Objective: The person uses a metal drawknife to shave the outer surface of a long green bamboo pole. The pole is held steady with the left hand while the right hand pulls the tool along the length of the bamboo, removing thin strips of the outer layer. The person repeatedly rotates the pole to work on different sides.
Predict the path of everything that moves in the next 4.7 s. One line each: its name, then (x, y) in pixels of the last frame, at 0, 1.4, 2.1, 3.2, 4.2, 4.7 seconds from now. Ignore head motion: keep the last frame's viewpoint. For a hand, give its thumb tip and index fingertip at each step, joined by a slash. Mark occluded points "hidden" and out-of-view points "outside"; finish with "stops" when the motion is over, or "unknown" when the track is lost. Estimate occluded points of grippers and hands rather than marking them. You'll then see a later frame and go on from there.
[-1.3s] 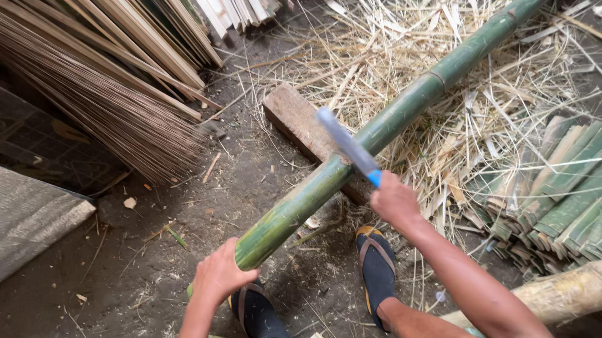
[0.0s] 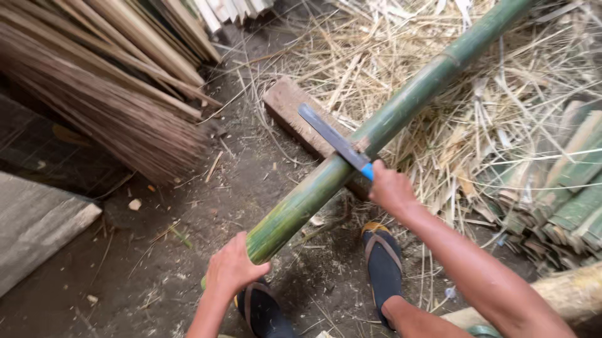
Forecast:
blue-handled metal knife: (340, 146) (323, 169) (319, 172) (391, 136) (350, 156) (381, 126)
right hand: (374, 186)/(378, 172) (374, 201)/(371, 189) (363, 204)/(362, 193) (430, 168)/(436, 160) (368, 188)/(385, 194) (392, 159)/(405, 171)

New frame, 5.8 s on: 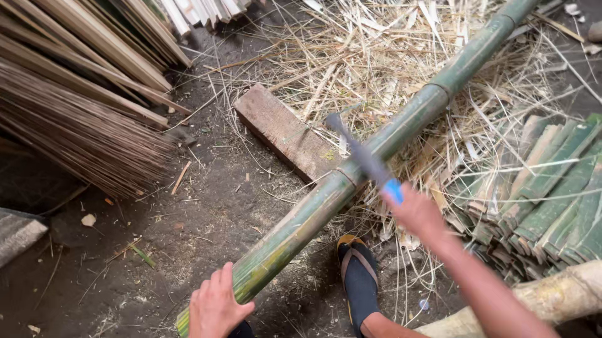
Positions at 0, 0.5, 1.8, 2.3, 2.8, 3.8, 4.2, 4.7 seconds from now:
long green bamboo pole: (359, 165) (356, 168) (347, 165) (353, 162) (367, 154) (358, 159) (354, 164) (355, 163)
blue-handled metal knife: (367, 161) (351, 169) (338, 173) (419, 131) (362, 158) (348, 162) (365, 142) (359, 145)
left hand: (250, 305)/(226, 261) (253, 304)/(228, 266) (246, 299)/(227, 273) (243, 293)/(220, 261) (245, 294)/(224, 263) (244, 296)/(226, 270) (245, 294)/(225, 267) (241, 295)/(225, 265)
right hand: (383, 194)/(399, 197) (367, 197)/(381, 210) (364, 203)/(379, 204) (424, 163)/(433, 185) (383, 192)/(394, 189) (378, 195)/(383, 197) (383, 178)/(390, 182) (379, 187)/(383, 189)

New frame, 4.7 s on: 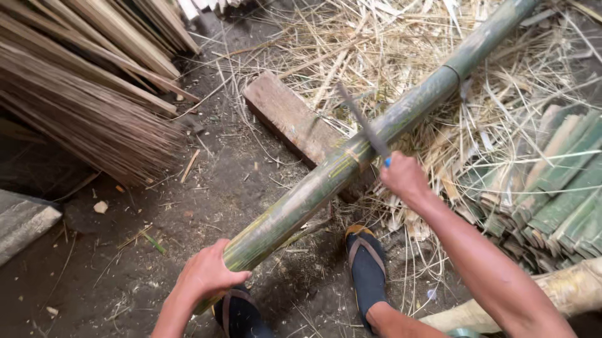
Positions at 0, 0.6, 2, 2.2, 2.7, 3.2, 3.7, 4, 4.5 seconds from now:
long green bamboo pole: (363, 148) (361, 148) (368, 148) (369, 145) (377, 137) (368, 141) (368, 144) stops
blue-handled metal knife: (369, 130) (324, 169) (308, 228) (363, 138) (381, 114) (394, 111) (424, 109) (369, 154) (363, 145)
left hand: (245, 276)/(229, 247) (239, 274)/(230, 249) (254, 281)/(227, 245) (251, 276)/(227, 246) (250, 275)/(228, 253) (247, 273)/(228, 249) (251, 277)/(230, 255) (259, 291)/(233, 245) (261, 281)/(238, 243)
right hand: (387, 174)/(391, 175) (364, 199)/(365, 197) (354, 227)/(354, 217) (382, 178)/(385, 178) (392, 148)/(395, 153) (401, 156)/(405, 162) (435, 151)/(439, 157) (392, 188)/(399, 187) (388, 180)/(394, 179)

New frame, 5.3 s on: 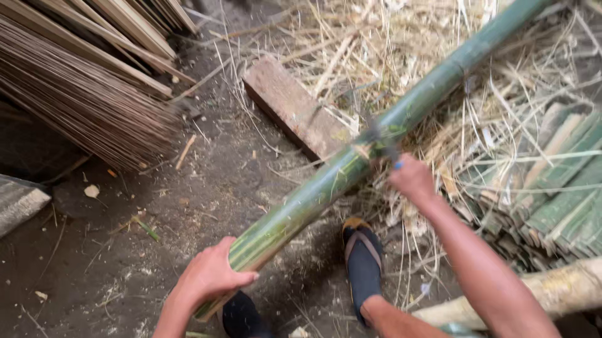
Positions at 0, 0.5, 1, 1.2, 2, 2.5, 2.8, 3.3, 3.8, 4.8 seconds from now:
long green bamboo pole: (372, 145) (370, 143) (364, 143) (363, 142) (370, 145) (366, 148) (359, 145) (362, 146) (368, 154) (354, 135)
blue-handled metal knife: (380, 139) (392, 135) (368, 138) (413, 118) (306, 215) (308, 211) (393, 104) (391, 109) (401, 113) (410, 171)
left hand: (251, 280)/(235, 248) (246, 276)/(233, 243) (241, 271)/(234, 252) (240, 272)/(219, 235) (254, 281)/(233, 243) (251, 278)/(239, 253) (249, 278)/(237, 251) (250, 282)/(237, 255) (263, 288)/(239, 246) (315, 198)/(299, 153)
right hand: (394, 166)/(400, 169) (400, 161)/(404, 163) (392, 172)/(397, 174) (427, 160)/(431, 161) (354, 231)/(351, 222) (354, 227)/(353, 218) (401, 146)/(406, 153) (405, 150)/(410, 156) (413, 157)/(416, 166) (398, 191)/(401, 199)

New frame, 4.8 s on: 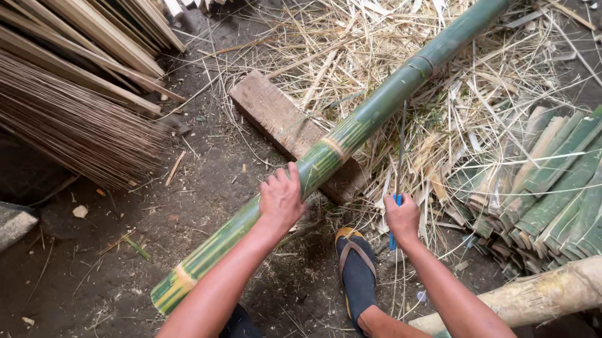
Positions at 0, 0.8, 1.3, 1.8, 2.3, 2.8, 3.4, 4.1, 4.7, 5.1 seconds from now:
long green bamboo pole: (340, 144) (326, 168) (322, 157) (332, 160) (332, 161) (335, 161) (340, 157) (331, 161) (332, 160) (327, 167)
blue-handled metal knife: (399, 177) (377, 134) (319, 135) (309, 167) (330, 159) (353, 143) (308, 201) (336, 139) (372, 115) (382, 116)
left hand: (305, 207)/(287, 163) (244, 277)/(219, 237) (249, 279)/(221, 236) (250, 280)/(221, 236) (249, 275)/(220, 237) (256, 271)/(233, 243) (258, 267)/(232, 242) (253, 267)/(233, 239) (250, 268)/(232, 241) (243, 261)/(231, 240)
right hand: (388, 196)/(392, 205) (395, 175)/(400, 176) (352, 176)/(359, 171) (350, 196)/(352, 192) (372, 185)/(371, 185) (383, 172)/(387, 173) (355, 207)/(353, 208) (367, 171)/(373, 167) (394, 152)/(402, 150) (402, 155)/(406, 156)

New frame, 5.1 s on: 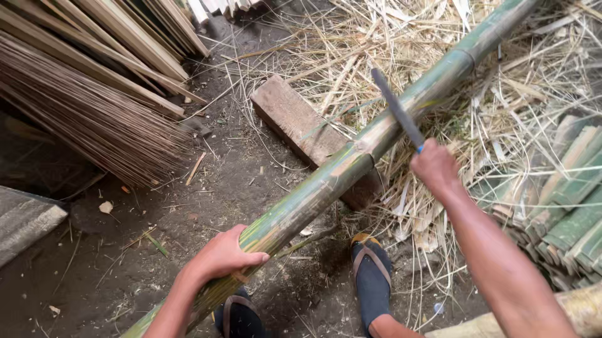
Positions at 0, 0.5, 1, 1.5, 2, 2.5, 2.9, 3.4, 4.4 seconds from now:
long green bamboo pole: (346, 166) (346, 168) (369, 166) (386, 149) (363, 167) (362, 169) (377, 169) (381, 168) (384, 165)
blue-handled metal knife: (402, 115) (429, 113) (327, 208) (340, 188) (370, 158) (389, 140) (359, 173) (351, 183) (331, 226)
left hand: (262, 258)/(249, 236) (264, 266)/(248, 244) (281, 291)/(260, 245) (278, 285)/(258, 244) (278, 286)/(256, 246) (275, 289)/(261, 252) (283, 296)/(263, 250) (287, 292)/(265, 246) (285, 289)/(265, 246)
right hand: (422, 156)/(426, 157) (438, 155)/(444, 158) (378, 224)/(372, 210) (389, 210)/(383, 203) (404, 187)/(403, 185) (415, 172)/(415, 173) (395, 209)/(400, 205) (397, 215)/(400, 210) (380, 240)/(373, 226)

